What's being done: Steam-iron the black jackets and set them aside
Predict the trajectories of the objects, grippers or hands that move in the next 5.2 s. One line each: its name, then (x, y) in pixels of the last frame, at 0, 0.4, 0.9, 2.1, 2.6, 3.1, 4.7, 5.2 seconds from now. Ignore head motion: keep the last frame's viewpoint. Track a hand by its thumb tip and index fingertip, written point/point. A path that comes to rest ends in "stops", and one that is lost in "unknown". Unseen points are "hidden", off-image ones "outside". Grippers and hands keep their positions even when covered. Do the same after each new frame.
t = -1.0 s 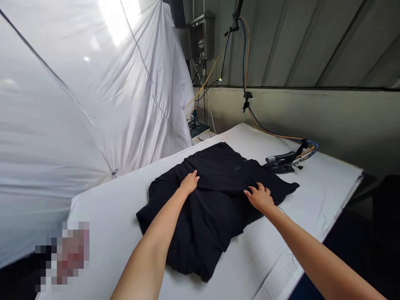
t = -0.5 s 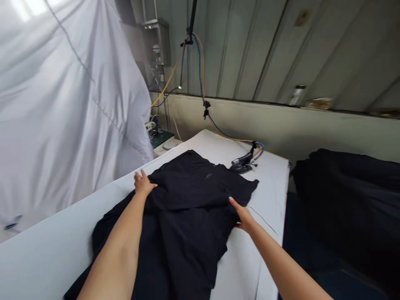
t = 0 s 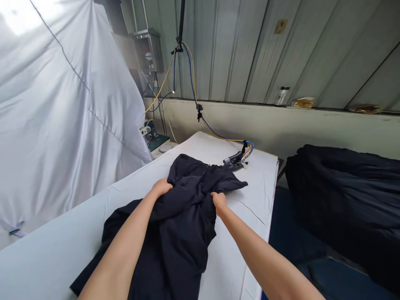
black zip jacket: (178, 221) (205, 242) (383, 261) outside outside outside outside outside
left hand: (172, 187)/(174, 185) (213, 191)/(218, 181) (331, 185)/(331, 172) (391, 177)/(370, 161) outside outside/(394, 169) (384, 193)/(376, 181) outside/(384, 196)
right hand: (212, 193)/(214, 190) (221, 192)/(219, 181) (344, 186)/(328, 173) outside outside outside outside outside

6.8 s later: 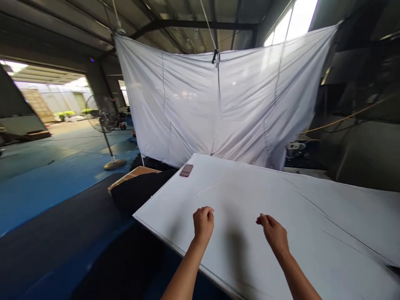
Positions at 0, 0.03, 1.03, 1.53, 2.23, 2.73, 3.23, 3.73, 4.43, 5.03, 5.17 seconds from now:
black fleece-lined jacket: (141, 191) (141, 191) (141, 191) (146, 190) (146, 192) (138, 170) (222, 142) (278, 205) (264, 199) stops
left hand: (209, 211)/(214, 211) (205, 211)/(210, 210) (161, 178)/(165, 177) (152, 182)/(149, 174) (150, 176)/(152, 173) (140, 149)/(144, 146) (223, 137)/(228, 134) (249, 210)/(254, 203) (184, 192)/(187, 191) (177, 179)/(179, 177) (176, 180)/(178, 179)
right hand: (260, 212)/(258, 219) (255, 210)/(252, 216) (173, 172)/(171, 177) (168, 172)/(176, 171) (155, 172)/(154, 174) (147, 149)/(145, 148) (236, 139)/(231, 137) (270, 208)/(278, 207) (203, 192)/(203, 195) (198, 177)/(196, 173) (197, 172)/(193, 166)

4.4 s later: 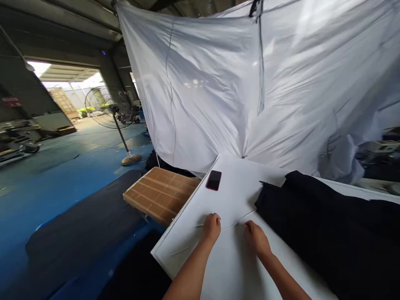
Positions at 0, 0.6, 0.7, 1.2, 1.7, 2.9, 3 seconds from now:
left hand: (217, 221)/(221, 220) (203, 196)/(205, 193) (202, 197)/(205, 195) (203, 197)/(205, 194) (203, 200)/(206, 196) (159, 299)/(165, 288) outside/(157, 292)
right hand: (247, 226)/(246, 228) (232, 195)/(227, 188) (229, 187)/(222, 177) (226, 190)/(224, 186) (222, 208)/(220, 210) (199, 257)/(196, 244) (190, 262)/(188, 249)

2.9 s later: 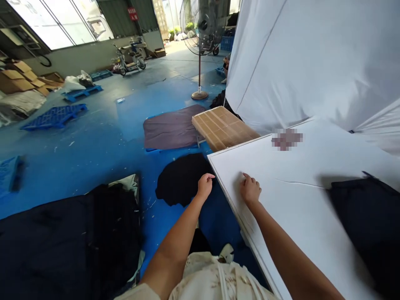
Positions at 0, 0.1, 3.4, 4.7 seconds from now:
bundle of black jackets: (181, 178) (181, 178) hidden (222, 129)
right hand: (244, 180)/(244, 174) (236, 178)/(236, 171) unknown

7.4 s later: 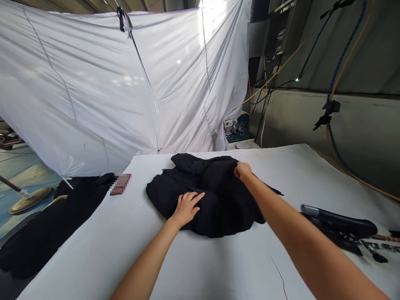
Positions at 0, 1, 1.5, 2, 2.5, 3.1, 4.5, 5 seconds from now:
black fleece-lined jacket: (209, 196) (213, 194) (213, 200) (209, 199) (208, 158) (209, 188) (214, 190) (216, 193)
steam iron: (338, 229) (338, 229) (338, 229) (338, 229) (338, 229) (338, 229) (338, 229) (328, 229)
left hand: (197, 208)/(204, 194) (192, 193)/(191, 181) (176, 216)/(179, 202) (165, 203)/(169, 197) (167, 178)/(171, 175) (194, 209)/(193, 198) (267, 228)/(256, 210) (239, 222)/(240, 217)

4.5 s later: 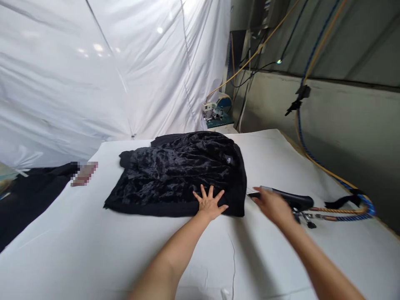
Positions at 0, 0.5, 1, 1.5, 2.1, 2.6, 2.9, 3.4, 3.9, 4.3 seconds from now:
black fleece-lined jacket: (184, 175) (185, 178) (184, 175) (184, 175) (186, 174) (181, 172) (169, 172) (155, 173) (150, 171) (150, 171)
steam iron: (284, 204) (279, 204) (229, 199) (225, 202) (213, 201) (190, 203) (170, 203) (140, 208) (124, 208) (115, 205)
left hand: (229, 207)/(223, 191) (205, 203)/(206, 198) (165, 209)/(168, 204) (186, 212)/(187, 200) (167, 203)/(172, 196) (147, 208)/(151, 201) (116, 203)/(122, 195) (120, 199)/(124, 192) (112, 207)/(120, 190) (105, 202)/(111, 193)
right hand: (255, 199)/(254, 190) (267, 190)/(274, 193) (219, 193)/(228, 191) (218, 198)/(226, 194) (203, 198)/(211, 193) (179, 200)/(189, 193) (160, 201)/(173, 195) (131, 205)/(146, 198) (115, 206)/(130, 198) (105, 203)/(122, 196)

